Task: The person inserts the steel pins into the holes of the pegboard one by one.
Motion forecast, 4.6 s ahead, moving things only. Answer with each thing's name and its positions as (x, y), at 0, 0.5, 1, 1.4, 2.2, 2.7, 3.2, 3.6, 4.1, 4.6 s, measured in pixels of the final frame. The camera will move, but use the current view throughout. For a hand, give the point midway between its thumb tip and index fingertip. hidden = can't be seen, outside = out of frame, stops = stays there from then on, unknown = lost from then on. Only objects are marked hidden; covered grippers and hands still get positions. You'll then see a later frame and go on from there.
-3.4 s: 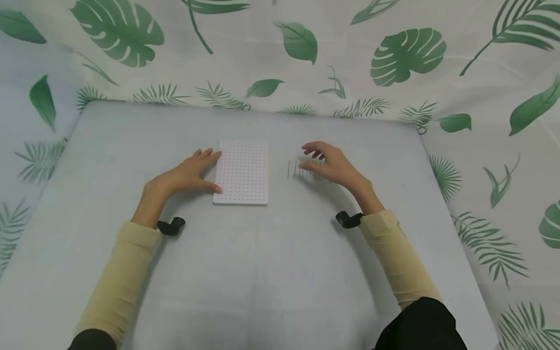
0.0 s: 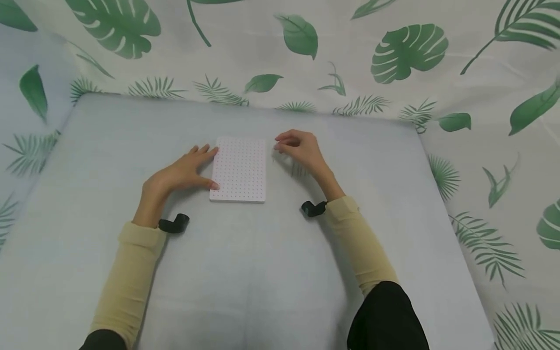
thin steel pin: (275, 152) (267, 149) (261, 148) (253, 144) (247, 144) stops
right hand: (286, 145) (280, 139) (274, 135) (267, 134) (260, 137) (257, 140) (260, 143) (274, 149) (287, 151) (296, 149)

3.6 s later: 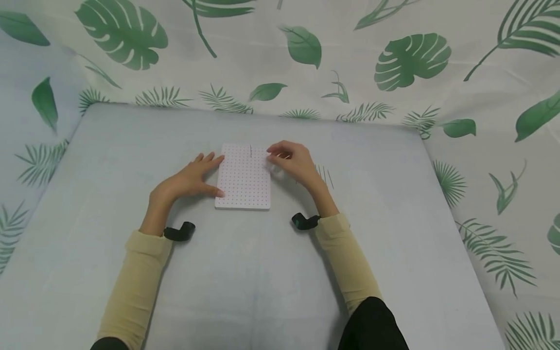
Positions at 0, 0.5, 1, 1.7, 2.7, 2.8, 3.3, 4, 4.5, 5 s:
right hand: (278, 155) (291, 158) (300, 156) (312, 161) (309, 170) (308, 171) (308, 174) (309, 173) (312, 168) (312, 163)

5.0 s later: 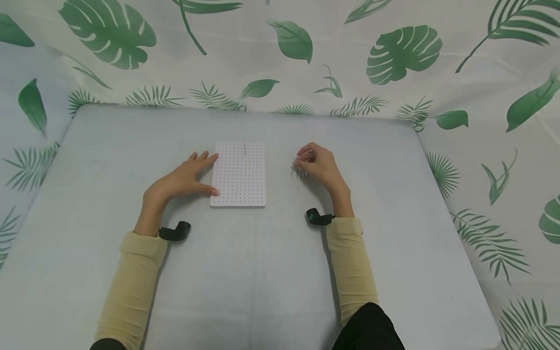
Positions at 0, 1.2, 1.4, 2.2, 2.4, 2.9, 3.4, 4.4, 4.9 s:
thin steel pin: (293, 167) (291, 165) (286, 164) (273, 159) (271, 157) (265, 153) (259, 149) (249, 150) (246, 151)
right hand: (306, 159) (304, 153) (300, 153) (287, 148) (284, 147) (279, 142) (274, 140) (263, 142) (259, 145)

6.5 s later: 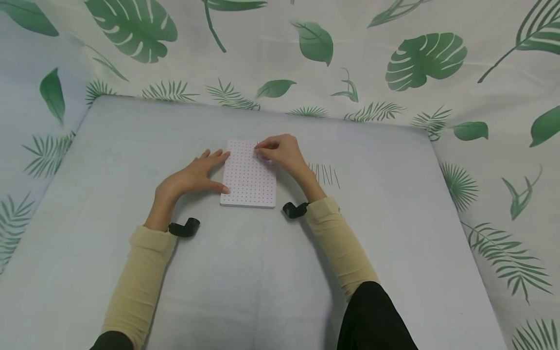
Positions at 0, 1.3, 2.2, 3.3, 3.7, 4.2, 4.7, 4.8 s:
right hand: (266, 151) (286, 152) (307, 156) (320, 168) stops

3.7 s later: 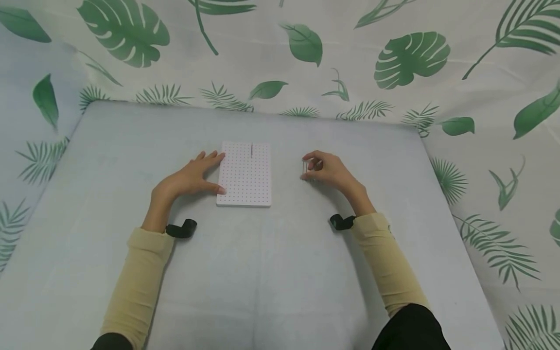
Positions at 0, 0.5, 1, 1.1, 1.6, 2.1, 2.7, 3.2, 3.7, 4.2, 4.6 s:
thin steel pin: (303, 168) (303, 169) (303, 168) (303, 168) (304, 166) (301, 164) (292, 162) (284, 161) (277, 158) (271, 156) (268, 155)
right hand: (312, 169) (312, 170) (313, 171) (313, 171) (314, 164) (312, 160) (304, 157) (296, 155) (289, 155) (284, 153) (280, 152)

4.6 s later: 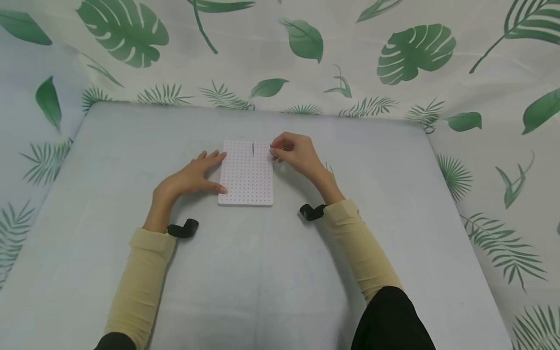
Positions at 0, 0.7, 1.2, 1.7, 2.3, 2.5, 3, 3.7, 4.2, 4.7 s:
thin steel pin: (269, 154) (259, 154) (254, 154) stops
right hand: (281, 150) (271, 148) (264, 151) (262, 152) (262, 153) (263, 153) (268, 155) (283, 153) (295, 150) (305, 152)

